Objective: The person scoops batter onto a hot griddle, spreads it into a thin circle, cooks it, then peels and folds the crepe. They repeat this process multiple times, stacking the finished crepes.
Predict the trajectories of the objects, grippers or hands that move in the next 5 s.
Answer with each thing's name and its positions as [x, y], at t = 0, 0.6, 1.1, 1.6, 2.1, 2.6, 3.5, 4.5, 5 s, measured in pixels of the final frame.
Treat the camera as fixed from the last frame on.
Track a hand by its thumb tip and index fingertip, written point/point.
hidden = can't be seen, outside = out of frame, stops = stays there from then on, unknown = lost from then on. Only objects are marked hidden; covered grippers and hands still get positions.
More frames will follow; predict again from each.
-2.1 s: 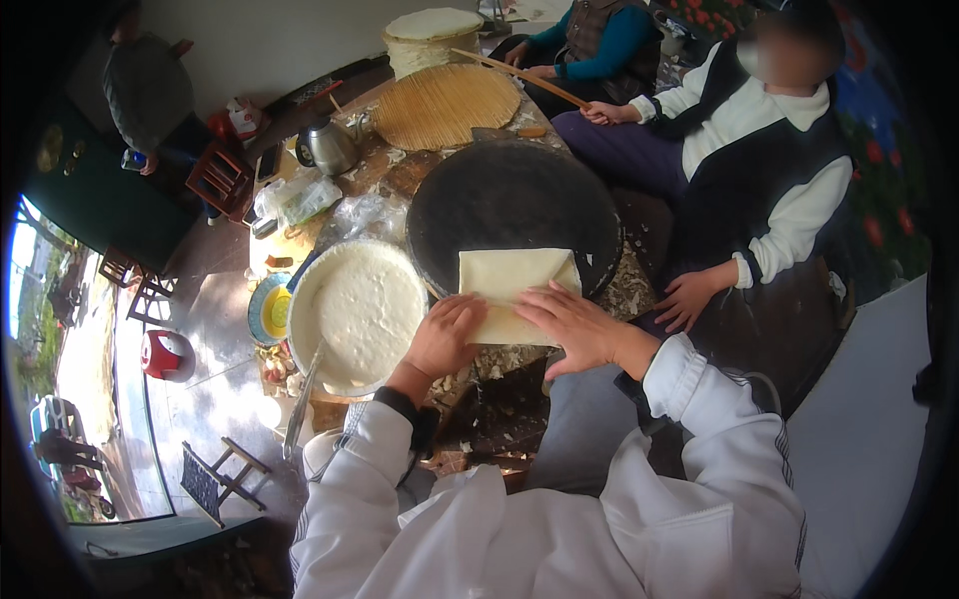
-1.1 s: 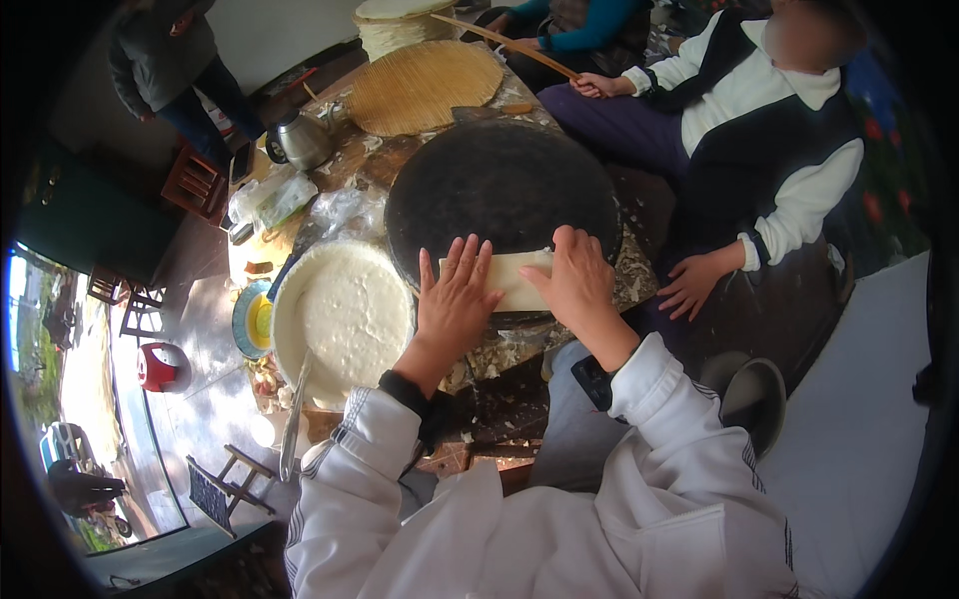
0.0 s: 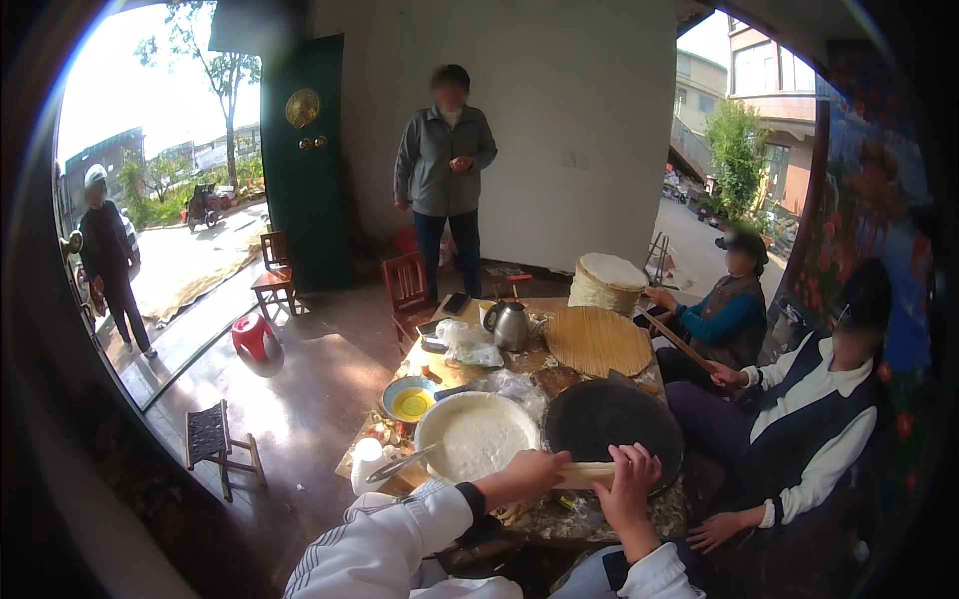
folded crepe: [587, 475] [229, 347] [175, 351] [176, 333] [191, 331] [204, 286] hidden hidden hidden
metal ladle: [411, 458] [411, 458] [411, 458] [411, 458] [411, 458] [411, 458] [411, 458] [395, 433] [428, 445]
left hand: [563, 482]/[563, 465] [224, 361]/[232, 358] [175, 361]/[181, 355] [177, 341]/[181, 339] [196, 349]/[191, 330] [194, 316]/[191, 311] [527, 547]/[527, 552] [378, 438]/[372, 429] [409, 452]/[405, 455]
right hand: [596, 482]/[614, 452] [569, 551]/[579, 543] [567, 550]/[578, 536] [580, 547]/[592, 537] [577, 561]/[586, 551] [589, 565]/[597, 554] outside outside outside

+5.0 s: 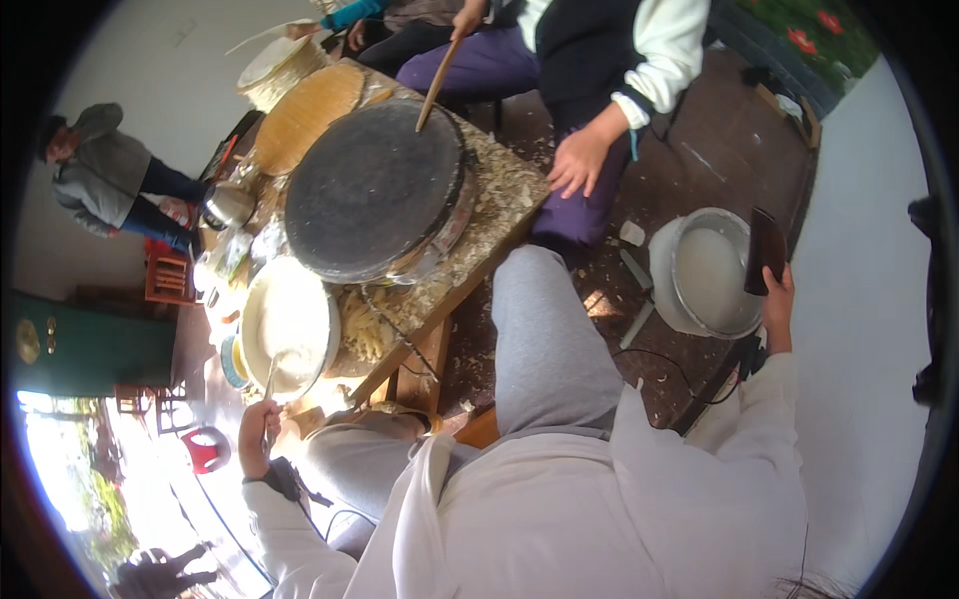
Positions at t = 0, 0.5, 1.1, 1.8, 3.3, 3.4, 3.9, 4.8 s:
metal ladle: [270, 382] [248, 372] [266, 337] [270, 363] [273, 392] [272, 392] [266, 374] [198, 391]
dark batter scraper: [766, 250] [779, 236] [780, 264] [713, 217] [286, 322] [287, 323] [289, 347] [246, 301]
left hand: [270, 403]/[271, 411] [269, 419]/[259, 415] [281, 376]/[281, 375] [268, 388]/[280, 387] [297, 415]/[301, 421] [296, 416]/[300, 422] [286, 397]/[290, 398] [200, 407]/[213, 405]
right hand: [769, 265]/[772, 251] [782, 245]/[787, 240] [781, 265]/[781, 266] [735, 239]/[729, 214] [304, 301]/[309, 287] [306, 302]/[311, 288] [302, 324]/[304, 326] [276, 281]/[280, 251]

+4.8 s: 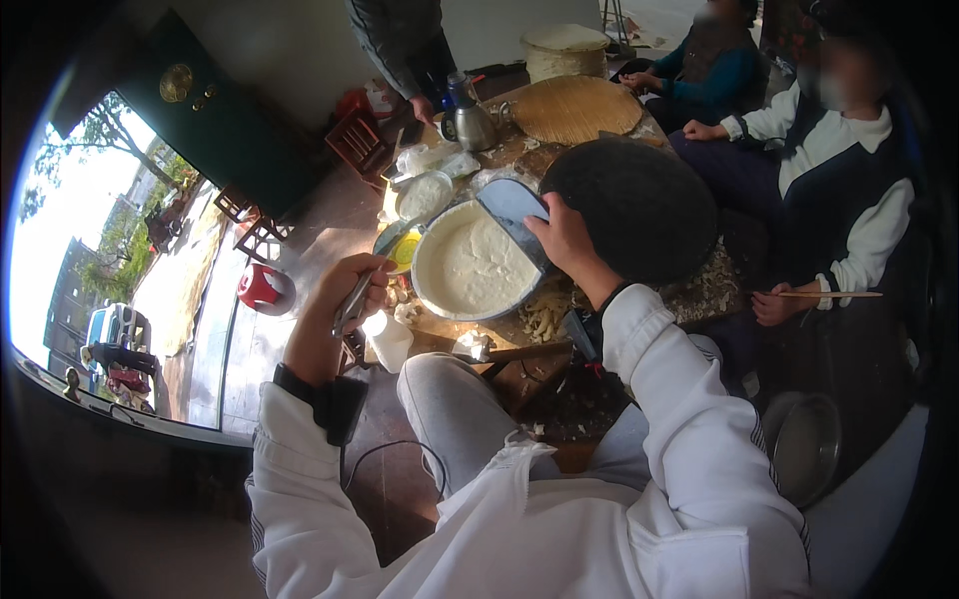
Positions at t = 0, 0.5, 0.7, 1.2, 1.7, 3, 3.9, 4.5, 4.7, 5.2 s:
metal ladle: [390, 243] [389, 240] [388, 245] [380, 250] [389, 266] [427, 288] [430, 281] [433, 240] [469, 187] [624, 185]
dark batter scraper: [514, 214] [486, 228] [463, 264] [457, 233] [525, 237] [528, 218] [649, 244] [693, 269] [714, 264] [747, 257]
left hand: [378, 256]/[393, 265] [368, 248]/[383, 258] [375, 251]/[389, 264] [370, 251]/[390, 263] [377, 285]/[384, 293] [420, 317]/[430, 317] [413, 318]/[420, 322] [407, 271]/[421, 271] [432, 220]/[450, 223] [587, 199]/[600, 210]
right hand: [525, 219]/[542, 200] [520, 240]/[518, 230] [479, 272]/[478, 273] [465, 246]/[464, 245] [531, 227]/[540, 222] [539, 205]/[541, 204] [669, 240]/[655, 248] [711, 272]/[701, 268] [734, 267]/[725, 260] [755, 264]/[758, 260]

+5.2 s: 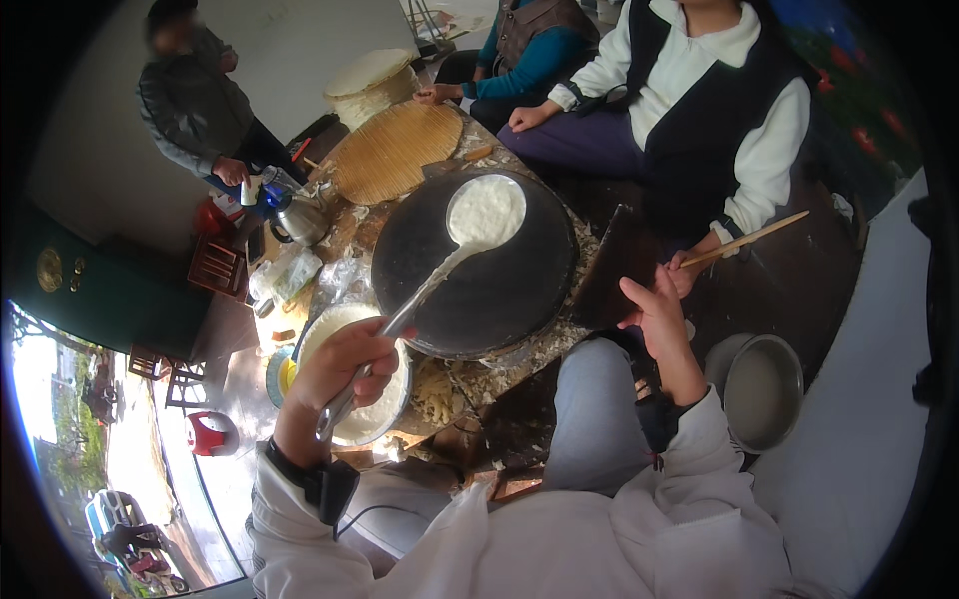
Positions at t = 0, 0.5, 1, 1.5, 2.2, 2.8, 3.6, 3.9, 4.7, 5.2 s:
metal ladle: [424, 292] [475, 290] [482, 281] [486, 269] [479, 244] [468, 225] [454, 221] [450, 214] [427, 223] [414, 222]
dark batter scraper: [613, 270] [578, 295] [569, 293] [564, 288] [561, 261] [559, 248] [545, 223] [541, 212] [515, 197] [518, 193]
left hand: [386, 340]/[410, 332] [440, 343]/[453, 333] [451, 332]/[460, 324] [451, 323]/[461, 313] [451, 294]/[452, 291] [454, 271]/[452, 269] [457, 259]/[449, 259] [455, 256]/[447, 256] [439, 267]/[430, 266] [429, 274]/[421, 269]
right hand: [624, 277]/[629, 264] [583, 298]/[591, 294] [572, 297]/[584, 294] [561, 294]/[581, 284] [553, 273]/[580, 259] [549, 246]/[590, 231] [542, 224]/[583, 213] [541, 213]/[582, 200] [517, 197]/[541, 182] [524, 189]/[547, 172]

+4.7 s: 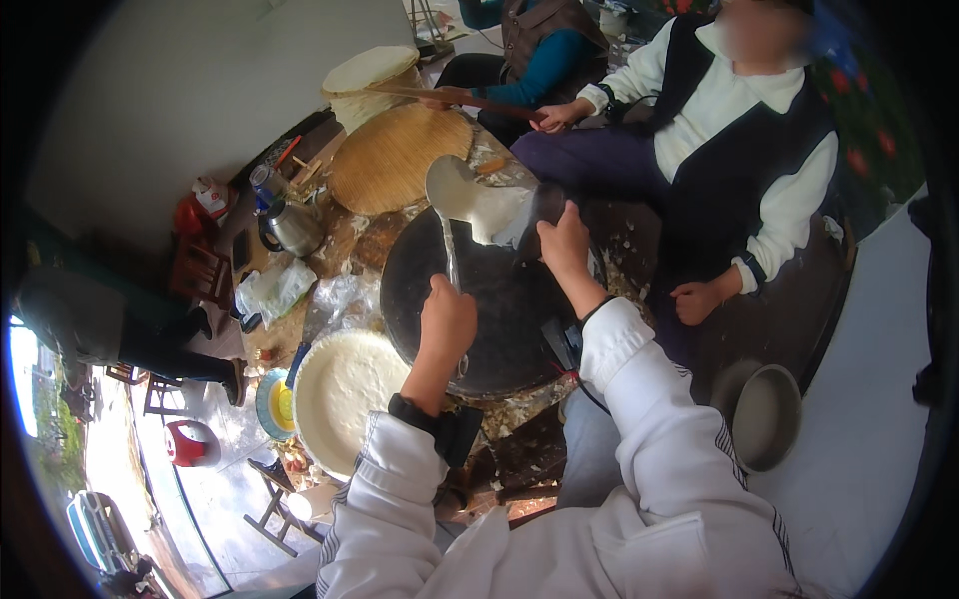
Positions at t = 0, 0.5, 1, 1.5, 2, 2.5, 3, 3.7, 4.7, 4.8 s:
metal ladle: [450, 247] [437, 245] [420, 256] [390, 286] [379, 315] [372, 351] [385, 407] [333, 445] [363, 456] [363, 456]
dark batter scraper: [539, 220] [543, 216] [509, 215] [479, 231] [464, 245] [472, 239] [453, 227] [423, 264] [458, 303] [448, 291]
left hand: [462, 297]/[450, 295] [452, 305]/[442, 299] [435, 317]/[424, 311] [409, 360]/[399, 352] [400, 393]/[392, 387] [399, 432]/[385, 422] [398, 493]/[399, 478] [352, 502]/[358, 486] [438, 488]/[451, 484] [440, 488]/[453, 485]
right hand: [542, 220]/[566, 206] [550, 213]/[574, 196] [516, 212]/[529, 189] [486, 227]/[493, 198] [476, 237]/[468, 217] [477, 232]/[471, 210] [472, 227]/[458, 207] [453, 257]/[434, 243] [481, 277]/[460, 274] [472, 268]/[454, 263]

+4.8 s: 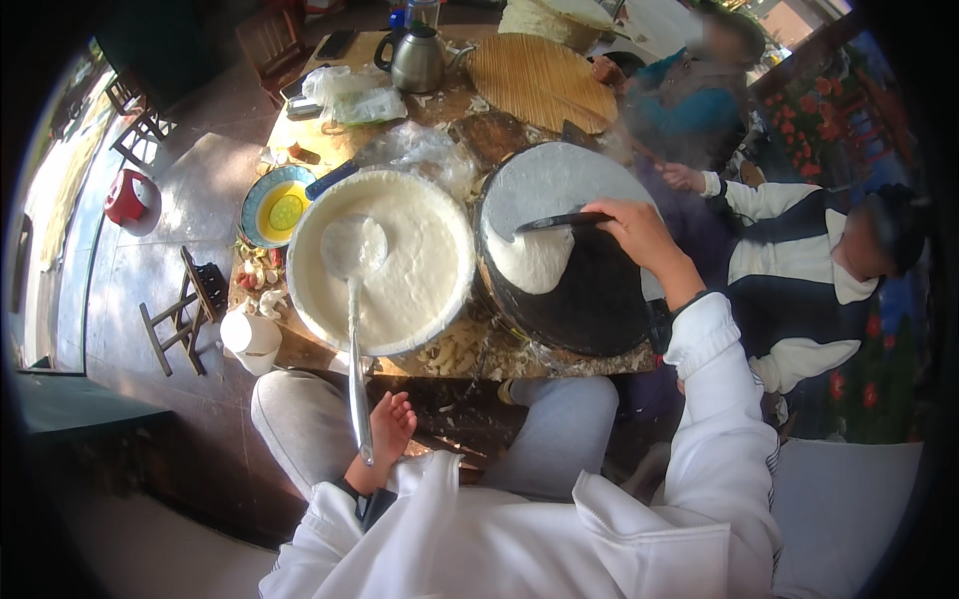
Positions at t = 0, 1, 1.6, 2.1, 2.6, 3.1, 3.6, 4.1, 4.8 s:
dark batter scraper: [563, 222] [540, 257] [584, 290] [624, 277] [608, 282] [600, 296] [617, 300] [650, 250] [653, 227]
left hand: [387, 392]/[401, 396] [421, 412]/[431, 412] [426, 416]/[435, 416] [425, 413]/[433, 415] stops
right hand: [599, 221]/[591, 206] [584, 241]/[566, 238] [608, 271]/[598, 269] [627, 264]/[619, 262] [623, 269]/[617, 266] [621, 276]/[616, 275] [623, 284]/[621, 284] [647, 248]/[647, 246] [687, 225]/[679, 215]

